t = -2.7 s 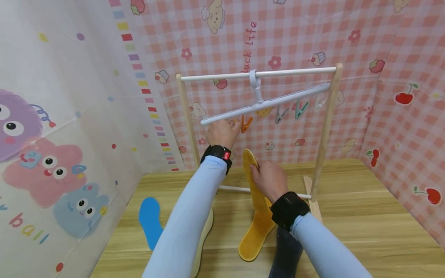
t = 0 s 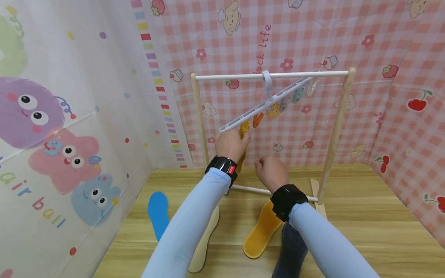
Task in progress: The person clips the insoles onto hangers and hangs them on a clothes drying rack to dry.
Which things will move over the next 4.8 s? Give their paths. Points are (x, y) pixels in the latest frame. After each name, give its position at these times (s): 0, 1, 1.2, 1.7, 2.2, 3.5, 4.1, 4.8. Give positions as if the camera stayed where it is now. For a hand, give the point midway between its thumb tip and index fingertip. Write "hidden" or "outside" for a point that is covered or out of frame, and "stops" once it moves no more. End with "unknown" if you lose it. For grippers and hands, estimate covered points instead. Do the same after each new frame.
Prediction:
left hand: (241, 138) (237, 165) (237, 170) (241, 188) (240, 205) (215, 223) (197, 217) (179, 213)
right hand: (254, 164) (274, 181) (277, 184) (286, 195) (292, 205) (292, 225) stops

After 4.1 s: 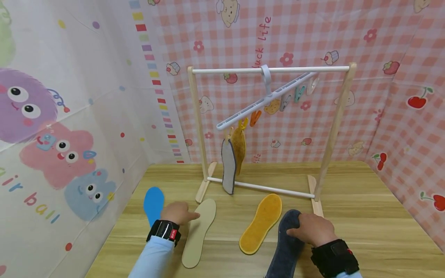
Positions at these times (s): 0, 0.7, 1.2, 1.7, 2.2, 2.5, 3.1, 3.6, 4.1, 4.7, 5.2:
left hand: (193, 213) (175, 209) (164, 209) (157, 208) (158, 207) (158, 207) (160, 205) (160, 204) (160, 202) (160, 200) (161, 196)

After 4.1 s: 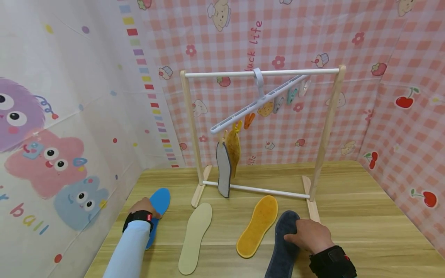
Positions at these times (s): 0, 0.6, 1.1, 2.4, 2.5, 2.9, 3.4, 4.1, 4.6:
blue insole: (156, 217) (156, 217) (156, 217) (172, 196) (173, 195) (182, 195) (194, 198) (207, 199) (215, 198)
left hand: (155, 207) (155, 205) (155, 201) (173, 192) (175, 191) (184, 190) (196, 192) (209, 193) (218, 192)

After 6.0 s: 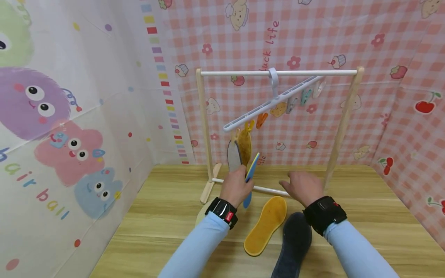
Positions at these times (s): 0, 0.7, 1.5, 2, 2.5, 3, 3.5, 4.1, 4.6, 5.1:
blue insole: (250, 178) (254, 167) (257, 154) (257, 152) (251, 147) (251, 145) (252, 143) (253, 142) (253, 144) (258, 147)
left hand: (246, 177) (251, 166) (255, 158) (254, 157) (245, 155) (245, 153) (247, 149) (249, 148) (251, 154) (249, 159)
right hand: (282, 181) (272, 142) (258, 120) (257, 123) (257, 121) (257, 121) (257, 122) (257, 123) (257, 125) (262, 130)

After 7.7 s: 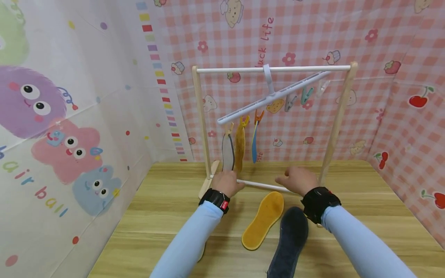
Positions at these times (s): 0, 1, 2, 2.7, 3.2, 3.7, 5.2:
cream insole: (202, 252) (202, 252) (202, 252) (202, 252) (202, 252) (209, 223) (215, 215)
left hand: (238, 183) (235, 197) (219, 201) (211, 207) (208, 209) (208, 208) (214, 208)
right hand: (277, 176) (286, 199) (286, 214) (285, 219) stops

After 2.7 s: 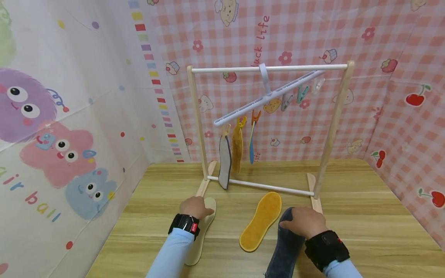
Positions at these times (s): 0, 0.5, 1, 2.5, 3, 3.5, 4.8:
cream insole: (200, 232) (200, 232) (200, 231) (208, 221) stops

